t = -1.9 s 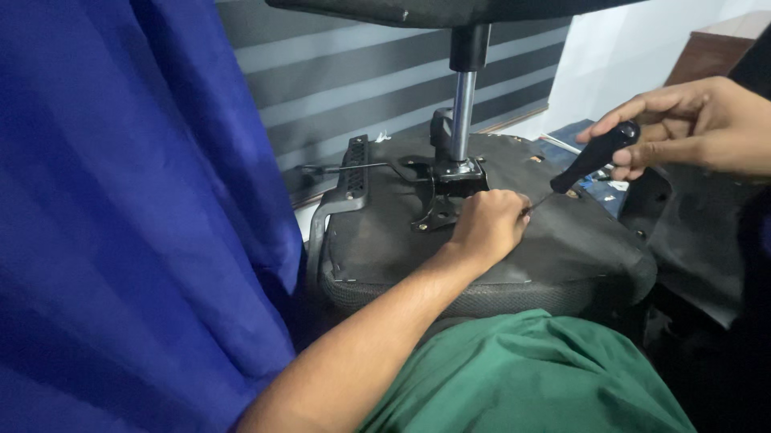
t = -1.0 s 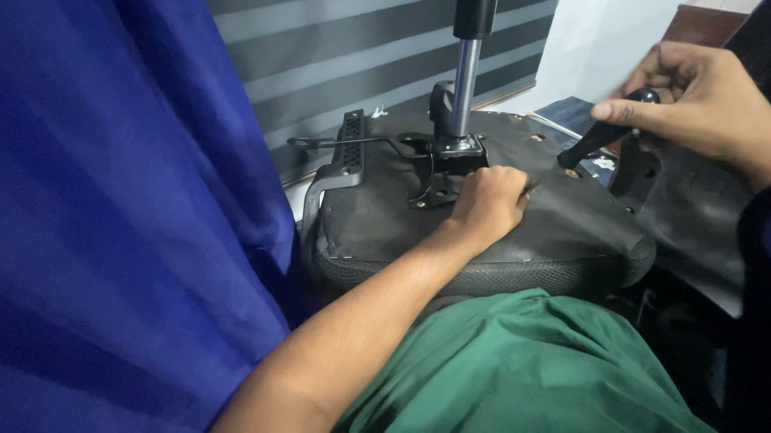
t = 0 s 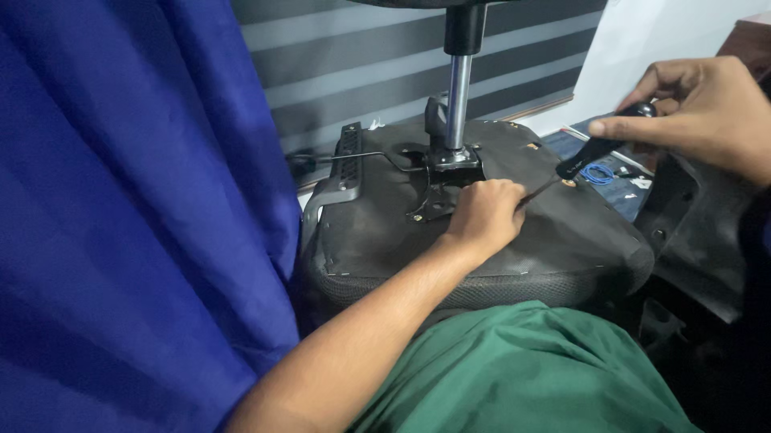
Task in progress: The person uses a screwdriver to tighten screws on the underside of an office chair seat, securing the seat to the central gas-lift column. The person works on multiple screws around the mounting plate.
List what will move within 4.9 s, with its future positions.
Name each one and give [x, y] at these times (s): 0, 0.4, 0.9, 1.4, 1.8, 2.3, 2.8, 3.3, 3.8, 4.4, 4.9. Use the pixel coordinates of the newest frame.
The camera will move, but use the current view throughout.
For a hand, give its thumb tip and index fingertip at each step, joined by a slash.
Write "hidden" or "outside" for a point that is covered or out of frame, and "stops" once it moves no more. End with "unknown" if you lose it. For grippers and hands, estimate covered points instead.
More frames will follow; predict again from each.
black-handled screwdriver: [584, 156] [585, 153] [579, 152] [585, 155] [583, 154] [573, 157] [488, 122] [447, 131] [448, 131] [446, 138] [467, 147]
left hand: [522, 207]/[518, 203] [522, 207]/[521, 201] [522, 208]/[521, 205] [524, 212]/[528, 203] [522, 210]/[521, 206] [524, 206]/[520, 203] [452, 190]/[450, 175] [425, 201]/[424, 195] [423, 202]/[422, 195] [430, 207]/[425, 200] [429, 209]/[426, 198]
right hand: [610, 125]/[627, 114] [628, 131]/[610, 113] [624, 121]/[614, 98] [623, 122]/[620, 116] [627, 117]/[615, 102] [614, 136]/[597, 120] [505, 78]/[514, 55] [453, 89]/[450, 69] [456, 94]/[460, 79] [450, 113]/[464, 86] [493, 112]/[492, 91]

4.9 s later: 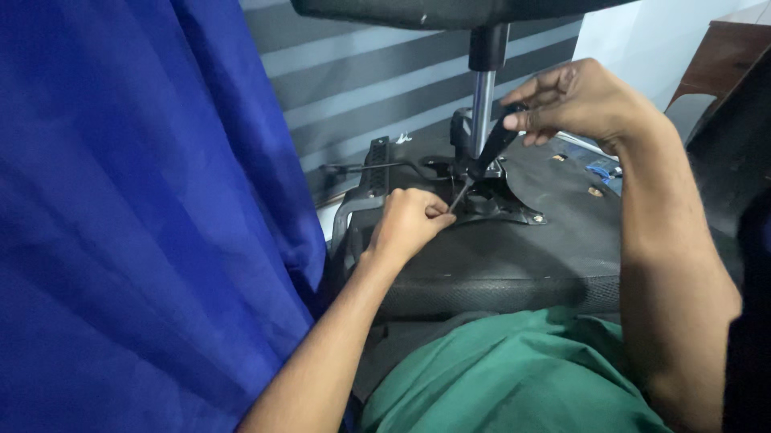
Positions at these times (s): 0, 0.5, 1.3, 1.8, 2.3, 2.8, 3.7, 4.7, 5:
black-handled screwdriver: [487, 156] [493, 164] [497, 174] [499, 175] [502, 171] [502, 178] [505, 168] [492, 173] [494, 169]
right hand: [511, 122]/[509, 103] [532, 141]/[518, 116] [514, 138]/[535, 146] [525, 154]/[558, 153] [530, 145]/[550, 144] [530, 144]/[562, 158] [531, 117]/[553, 127] [521, 160]/[535, 139] [520, 145]/[532, 121]

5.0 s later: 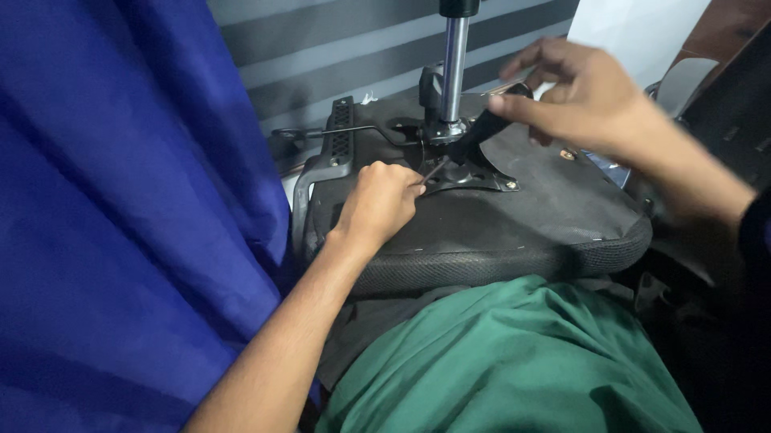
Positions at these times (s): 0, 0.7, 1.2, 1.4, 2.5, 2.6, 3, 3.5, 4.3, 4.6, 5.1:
black-handled screwdriver: [472, 137] [471, 134] [477, 137] [476, 136] [475, 138] [471, 139] [477, 141] [491, 145] [484, 148] [476, 145] [473, 137]
right hand: [500, 110]/[515, 82] [513, 129]/[498, 88] [506, 113]/[520, 114] [509, 102]/[517, 89] [519, 124]/[507, 95] [512, 118]/[520, 99] [521, 119]/[512, 93] [517, 105]/[525, 102] [508, 110]/[523, 98] [502, 114]/[519, 113] [512, 108]/[525, 97]

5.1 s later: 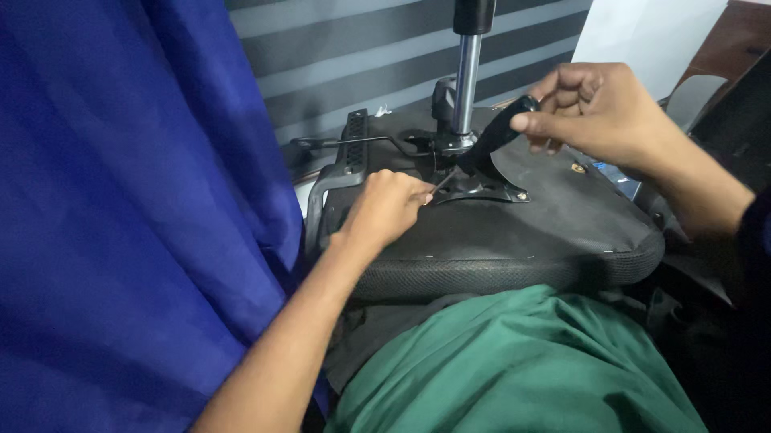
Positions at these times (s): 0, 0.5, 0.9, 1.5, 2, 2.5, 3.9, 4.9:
black-handled screwdriver: [482, 147] [464, 125] [435, 118] [409, 117] [420, 124] [424, 135] [407, 133] [432, 120]
left hand: [428, 194]/[437, 186] [426, 164]/[433, 155] [452, 59]/[457, 21] [412, 73]/[404, 44] [425, 67]/[426, 43] [452, 74]/[437, 40] [443, 62]/[415, 79] [452, 81]/[454, 39]
right hand: [520, 119]/[533, 109] [493, 90]/[503, 74] [441, 69]/[429, 55] [429, 188]/[423, 186] [426, 192]/[421, 191] [419, 189]/[420, 187] [414, 182]/[419, 177] [423, 181]/[416, 166]

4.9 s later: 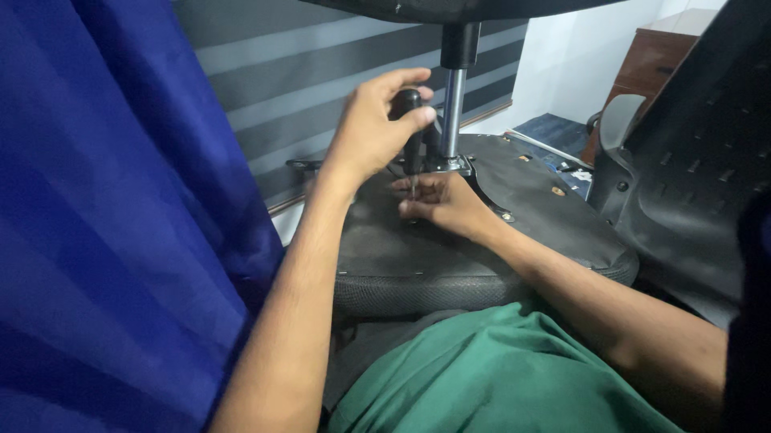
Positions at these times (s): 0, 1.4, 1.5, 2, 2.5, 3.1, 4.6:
black-handled screwdriver: [412, 147] [396, 160] [405, 160] [403, 161] [410, 154] stops
left hand: [431, 112]/[430, 74] [428, 109]/[401, 116] [435, 96]/[427, 97] [437, 107]/[403, 113] [446, 113]/[409, 110] [443, 118]/[399, 111] [455, 116]/[429, 81]
right hand: [406, 204]/[398, 190] [400, 210]/[402, 207] [401, 208]/[398, 206] [400, 211]/[411, 208] [403, 206]/[408, 201] [410, 207]/[417, 201] [406, 203]/[398, 204]

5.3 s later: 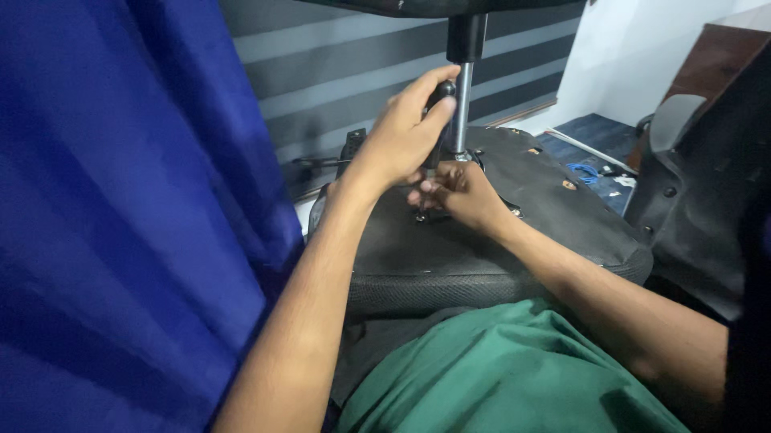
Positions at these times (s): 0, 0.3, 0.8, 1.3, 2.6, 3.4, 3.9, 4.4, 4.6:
black-handled screwdriver: [434, 144] [427, 143] [422, 149] [421, 148] [426, 154] stops
left hand: [451, 105]/[451, 72] [453, 115]/[413, 91] [457, 114]/[413, 101] [451, 110]/[427, 88] [468, 114]/[425, 119] [466, 95]/[458, 80] [464, 100]/[448, 86] [469, 115]/[435, 103] [451, 108]/[456, 81]
right hand: [423, 183]/[417, 186] [424, 192]/[415, 191] [415, 196]/[415, 184] [418, 199]/[412, 187] [418, 198]/[424, 192] [420, 191]/[421, 194] stops

